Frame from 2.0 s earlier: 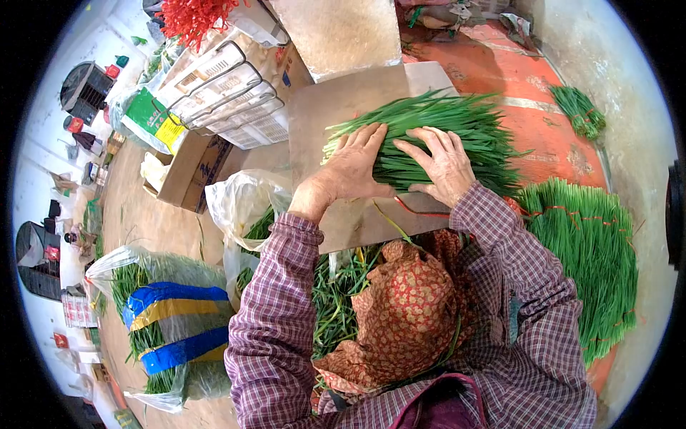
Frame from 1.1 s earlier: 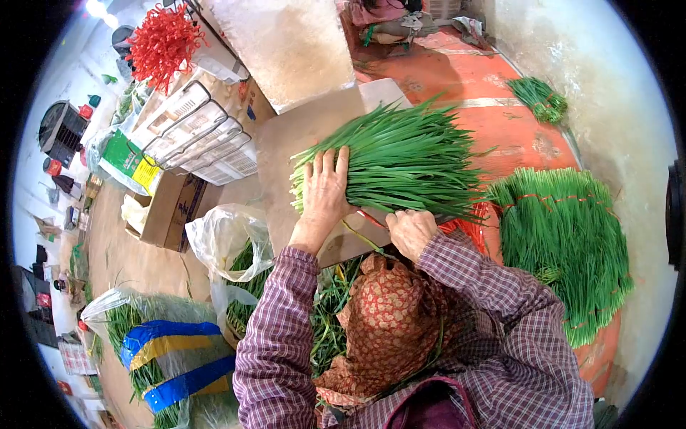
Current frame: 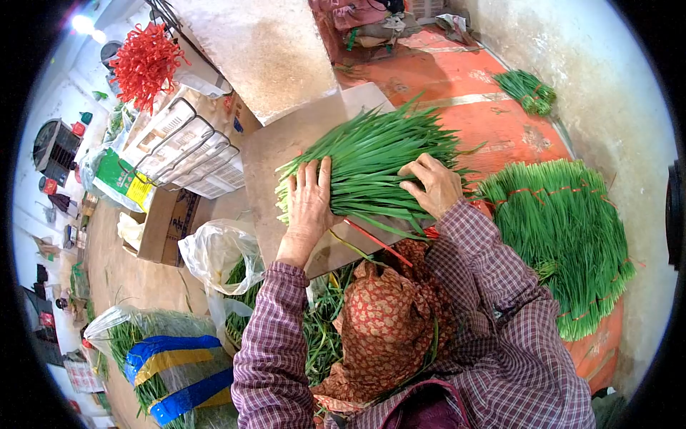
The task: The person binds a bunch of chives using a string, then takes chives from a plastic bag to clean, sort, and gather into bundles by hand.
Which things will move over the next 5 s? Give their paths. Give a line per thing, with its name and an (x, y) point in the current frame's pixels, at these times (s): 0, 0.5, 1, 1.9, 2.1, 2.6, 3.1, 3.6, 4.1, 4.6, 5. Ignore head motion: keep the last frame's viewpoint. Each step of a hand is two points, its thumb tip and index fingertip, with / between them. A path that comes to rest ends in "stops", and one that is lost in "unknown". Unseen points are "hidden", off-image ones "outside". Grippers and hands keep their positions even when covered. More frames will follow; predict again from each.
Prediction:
bunch of trimmed green chives: (367, 166) (367, 167) (367, 168) (365, 165) (364, 164) (357, 156) (374, 153) (377, 161) (388, 172) (380, 181) (388, 180)
red string: (376, 241) (376, 241) (376, 241) (366, 234) (362, 234) (364, 200) (341, 182) (341, 196) (353, 215) (352, 218) (348, 230)
left hand: (342, 214)/(326, 159) (340, 213)/(326, 158) (343, 212)/(326, 159) (341, 212)/(325, 159) (342, 212)/(325, 159) (333, 218)/(324, 157) (346, 214)/(326, 163) (315, 144)/(311, 150) (339, 181)/(333, 182) (294, 147)/(285, 150) (306, 172)/(294, 169)
right hand: (406, 185)/(407, 175) (393, 184)/(398, 182) (393, 178)/(394, 178) (405, 235)/(403, 227) (394, 251)/(389, 241) (371, 184)/(370, 171) (331, 150)/(334, 145) (337, 162)/(340, 160) (351, 188)/(354, 182) (347, 199)/(347, 192) (348, 200)/(346, 192)

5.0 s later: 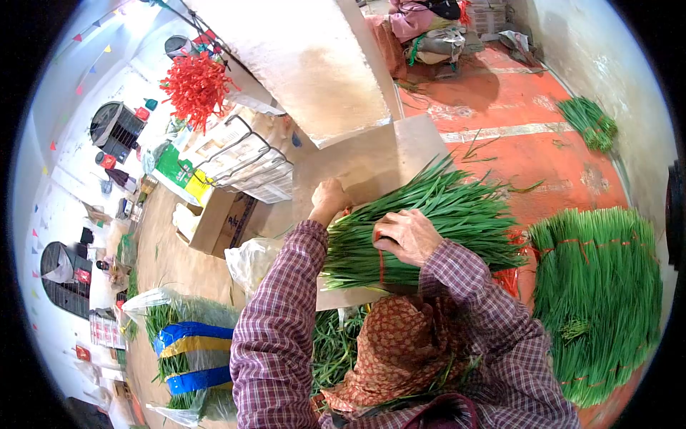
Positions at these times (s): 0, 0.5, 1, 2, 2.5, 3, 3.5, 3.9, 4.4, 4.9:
bunch of trimmed green chives: (420, 231) (423, 249) (415, 259) (410, 264) (404, 262) (411, 258) (398, 252) (384, 247) (390, 237) (380, 261)
red string: (382, 266) (383, 284) (389, 277) (389, 279) (384, 282) (382, 288) hidden hidden hidden hidden
left hand: (350, 205)/(340, 199) (380, 228)/(374, 224) (377, 247)/(375, 243) (375, 257)/(375, 253) (391, 285)/(378, 259) (391, 285)/(378, 255) (388, 275)/(371, 229) (367, 237)/(365, 223) (368, 235)/(364, 230) (317, 272)/(294, 259)
right hand: (378, 245)/(378, 237) (380, 272)/(384, 266) (382, 263)/(395, 258) (382, 262)/(397, 255) (381, 266)/(398, 252) (381, 266)/(384, 262) (368, 238)/(372, 236) (369, 210)/(371, 208) (385, 191)/(389, 182) (371, 218)/(373, 208)

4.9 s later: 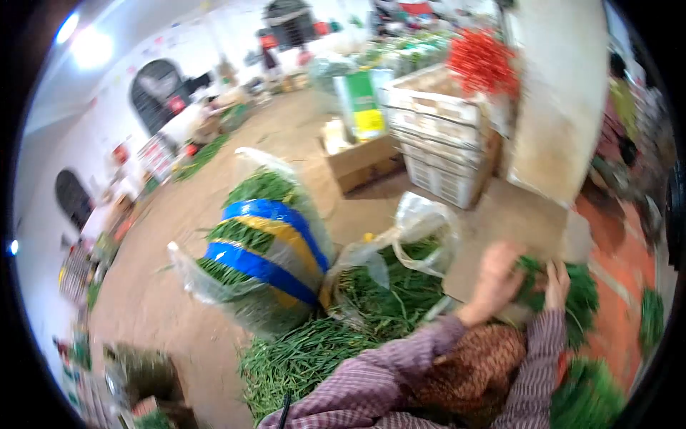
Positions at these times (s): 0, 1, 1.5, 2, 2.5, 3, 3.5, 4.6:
bunch of trimmed green chives: (547, 292) (566, 179) (520, 207) (549, 207) (574, 275) (566, 288) (566, 284) (584, 291)
red string: hidden (550, 243) (557, 263) (561, 277) (559, 265) (548, 276) (552, 275) (558, 293)
left hand: (518, 269)/(519, 249) (572, 198)/(561, 151) (517, 274)/(512, 257) (541, 263)/(540, 245) (542, 299)/(549, 249) (523, 299)/(546, 250) (529, 294)/(543, 257) (561, 310)/(567, 280)
right hand: (550, 262)/(549, 256) (583, 228)/(578, 220) (560, 250)/(556, 247) (569, 262)/(563, 259) (563, 266)/(558, 265) (555, 242)/(551, 246) (561, 235)/(555, 235) (563, 331)/(558, 326)

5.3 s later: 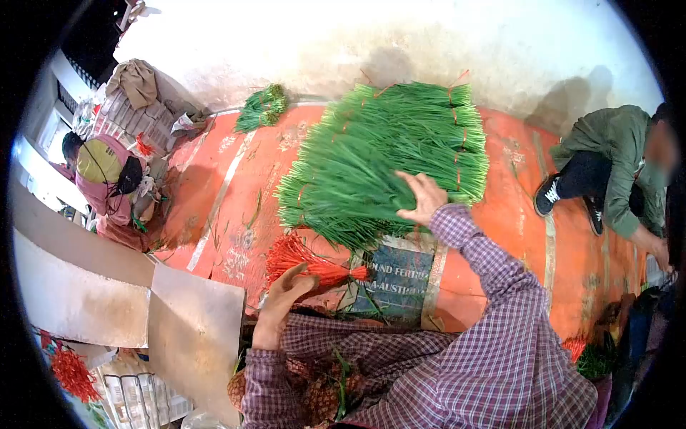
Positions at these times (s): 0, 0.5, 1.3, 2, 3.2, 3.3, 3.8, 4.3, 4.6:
bunch of trimmed green chives: (359, 184) (422, 178) (433, 171) (439, 158) (433, 154) stops
red string: (365, 225) (465, 153) (465, 153) (465, 153) (465, 153) (465, 153) (465, 153) (465, 153) hidden
left hand: (311, 282)/(306, 265) (250, 294)/(250, 288) (249, 295)/(253, 293) (249, 294)/(251, 291) (215, 339)/(218, 335) (215, 340)/(218, 338) (216, 345)/(217, 340) (238, 376)/(229, 371) (238, 392)/(230, 388)
right hand: (400, 216)/(398, 174) (437, 216)/(433, 179) (454, 199)/(441, 174) (451, 194)/(450, 165) (503, 173)/(495, 179) (500, 164)/(497, 167) (387, 142)/(383, 150) (320, 258)/(321, 258) (307, 262)/(309, 260)

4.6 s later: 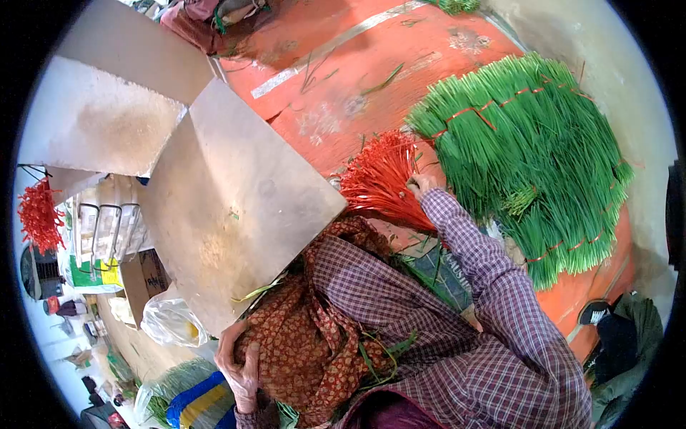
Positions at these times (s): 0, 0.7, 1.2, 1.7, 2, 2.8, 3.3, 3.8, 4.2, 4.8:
red string: hidden hidden hidden (252, 262) (186, 257) stops
clear plastic bag of chives: (174, 320) (174, 320) (174, 320) (174, 320) (174, 320) (186, 326) (153, 344) (153, 337) (155, 332) (152, 329)
left hand: (254, 345)/(242, 329) (251, 351)/(239, 336) (246, 362)/(228, 342) (245, 397)/(240, 390) (226, 360)/(223, 349) (197, 309)/(198, 299) (241, 273)/(213, 270) (242, 273)/(211, 268) (247, 272)/(226, 266) (230, 286)/(219, 280)
right hand: (409, 185)/(411, 184) (412, 174)/(416, 169) (395, 161)/(396, 156) (205, 189)/(213, 175) (177, 243)/(175, 225) (103, 253)/(117, 225) (93, 304)/(99, 300) (97, 303)/(103, 296) (95, 299)/(102, 291) (100, 283)/(105, 272)

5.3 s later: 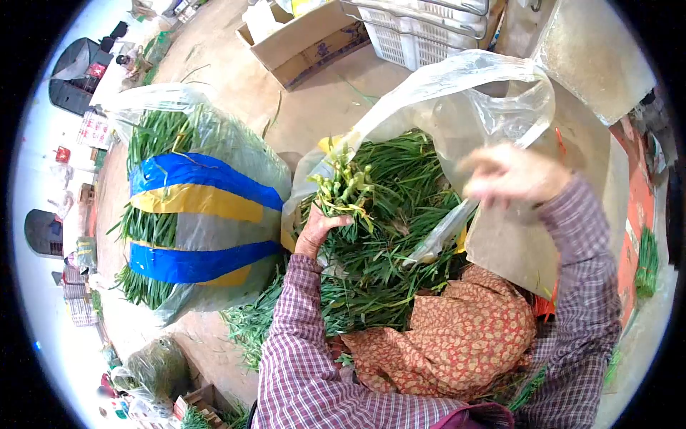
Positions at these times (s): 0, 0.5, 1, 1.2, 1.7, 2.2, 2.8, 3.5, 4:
handful of untrimmed chives: (345, 198) (334, 201) (408, 302) (377, 312) (344, 283) (350, 304) (320, 278) (336, 277) (319, 283)
left hand: (351, 220)/(348, 192) (344, 241)/(339, 188) (371, 398)/(370, 247) (389, 355)/(382, 315) (331, 352)/(316, 307) (325, 334)/(297, 295) (283, 317)/(248, 299) (270, 313)/(261, 294) (258, 318)/(234, 310)
right hand: (466, 194)/(463, 174) (342, 243)/(337, 148) (470, 257)/(488, 126) (383, 338)/(421, 216) unknown

